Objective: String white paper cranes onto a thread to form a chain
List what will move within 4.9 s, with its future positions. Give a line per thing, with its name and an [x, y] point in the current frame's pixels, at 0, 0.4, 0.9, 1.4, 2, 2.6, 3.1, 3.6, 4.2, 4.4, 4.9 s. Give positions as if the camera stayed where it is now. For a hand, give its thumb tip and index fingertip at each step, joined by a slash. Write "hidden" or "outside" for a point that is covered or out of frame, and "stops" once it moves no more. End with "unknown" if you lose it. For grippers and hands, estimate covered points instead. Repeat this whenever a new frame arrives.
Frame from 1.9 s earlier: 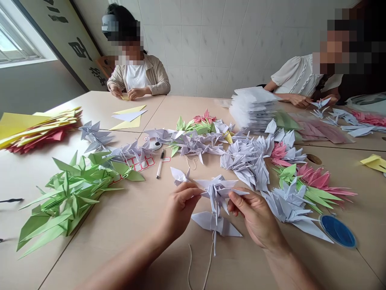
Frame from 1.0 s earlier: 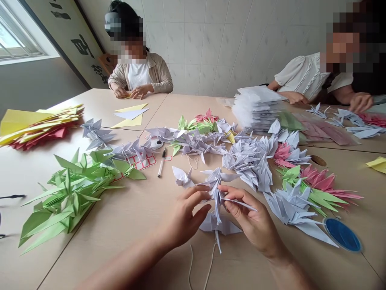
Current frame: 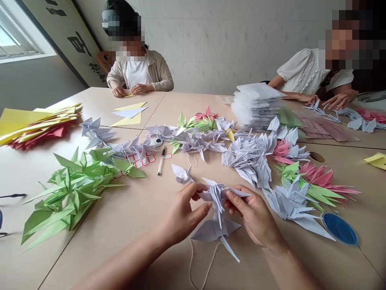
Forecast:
thread of white paper cranes: [217, 211] [212, 213] [216, 210] [220, 202] [218, 201] [217, 200] [217, 200] [214, 198] [212, 197] [215, 198] [225, 200]
left hand: [208, 201]/[209, 194] [218, 207]/[216, 198] [210, 192]/[209, 189] [201, 183]/[196, 194] [197, 180]/[195, 187] [193, 177]/[190, 183] [191, 175]/[189, 182] [194, 176]/[197, 196] [204, 192]/[209, 186] [209, 200]/[214, 192] [224, 251]/[234, 215]
right hand: [226, 191]/[221, 195] [221, 200]/[218, 205] [227, 190]/[224, 194] [235, 183]/[234, 190] [234, 182]/[235, 192] [238, 181]/[236, 189] [239, 181]/[237, 190] [236, 188]/[233, 187] [228, 206]/[222, 212] [230, 192]/[228, 184] [234, 185]/[230, 185]

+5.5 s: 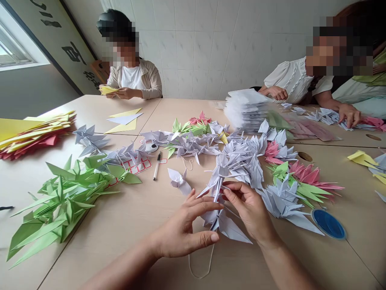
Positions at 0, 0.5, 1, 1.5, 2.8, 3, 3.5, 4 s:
thread of white paper cranes: [220, 203] [223, 209] [223, 207] [214, 207] [214, 220] [215, 224] [213, 222] [212, 221]
left hand: [220, 238]/[227, 208] [226, 257]/[234, 233] [215, 227]/[218, 199] [196, 188]/[198, 187] [211, 207]/[209, 198] [212, 210]/[209, 205] [208, 202]/[204, 197] [208, 201]/[203, 203]
right hand: [224, 188]/[223, 190] [227, 186]/[230, 193] [229, 183]/[230, 190] [220, 194]/[218, 196] [222, 192]/[220, 201] [220, 197]/[219, 206] [221, 194]/[216, 201] [221, 196]/[215, 202]

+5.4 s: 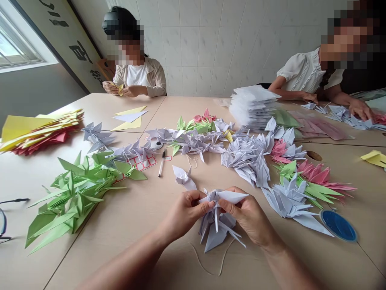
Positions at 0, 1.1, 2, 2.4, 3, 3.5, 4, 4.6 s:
thread of white paper cranes: [217, 217] [220, 212] [227, 224] [228, 226] [219, 226] [218, 222] [217, 224] [217, 230]
left hand: [218, 203]/[210, 209] [212, 196]/[204, 205] [218, 228]/[224, 234] [221, 235]/[228, 240] [216, 201]/[208, 204] [206, 190]/[203, 198] [205, 202]/[207, 190] [218, 209]/[215, 204]
right hand: [218, 199]/[217, 201] [239, 181]/[235, 191] [231, 200]/[227, 195] [228, 210]/[224, 201] [221, 200]/[215, 188] [232, 187]/[232, 192] [226, 194]/[224, 193] [227, 193]/[223, 193]

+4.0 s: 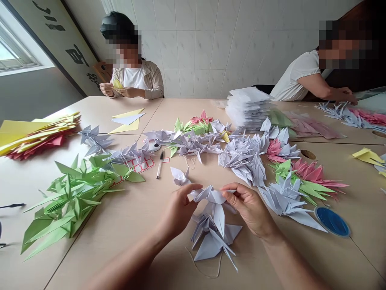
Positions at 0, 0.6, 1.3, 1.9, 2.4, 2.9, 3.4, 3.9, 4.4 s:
left hand: [202, 202]/[204, 190] [215, 208]/[212, 203] [213, 204]/[206, 206] [207, 194]/[203, 186] [206, 194]/[200, 186] [201, 189]/[196, 183] [197, 185]/[193, 180] [195, 185]/[190, 179] [203, 189]/[199, 183]
right hand: [222, 193]/[220, 192] [223, 192]/[219, 193] [223, 191]/[219, 194] [228, 183]/[227, 184] [234, 180]/[231, 181] [234, 180]/[232, 180] [235, 179]/[233, 179] [237, 179]/[235, 180] [231, 182]/[232, 169]

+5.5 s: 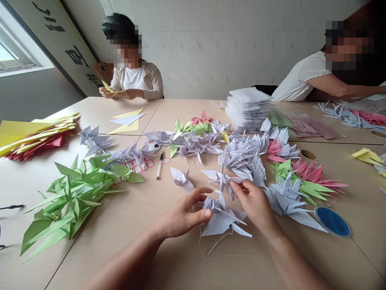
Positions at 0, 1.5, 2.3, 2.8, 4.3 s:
thread of white paper cranes: [221, 205] [208, 211] [210, 211] [211, 208] [218, 202]
left hand: [212, 211]/[213, 193] [210, 197]/[203, 201] [201, 189]/[197, 193] [197, 186]/[199, 184] [209, 203]/[214, 188]
right hand: [231, 182]/[229, 186] [223, 191]/[220, 181] [233, 185]/[228, 181] [230, 186]/[226, 181] [224, 193]/[216, 195]

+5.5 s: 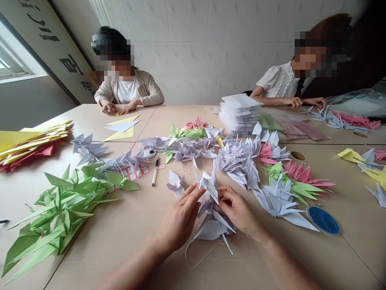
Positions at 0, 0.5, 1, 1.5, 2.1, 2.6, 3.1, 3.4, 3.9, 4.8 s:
left hand: [197, 204]/[207, 188] [198, 203]/[202, 188] [199, 206]/[208, 192] [198, 207]/[213, 199] [197, 202]/[204, 196] [194, 201]/[203, 191] [199, 202]/[204, 200] [198, 200]/[202, 199] [196, 194]/[198, 198] [198, 194]/[194, 183]
right hand: [214, 197]/[211, 203] [216, 196]/[216, 203] [216, 202]/[215, 205] [216, 202]/[214, 202] [216, 199]/[217, 205] [215, 198]/[214, 200] [214, 196]/[212, 190] [215, 194]/[210, 193] [220, 191]/[214, 184] [218, 193]/[214, 186]

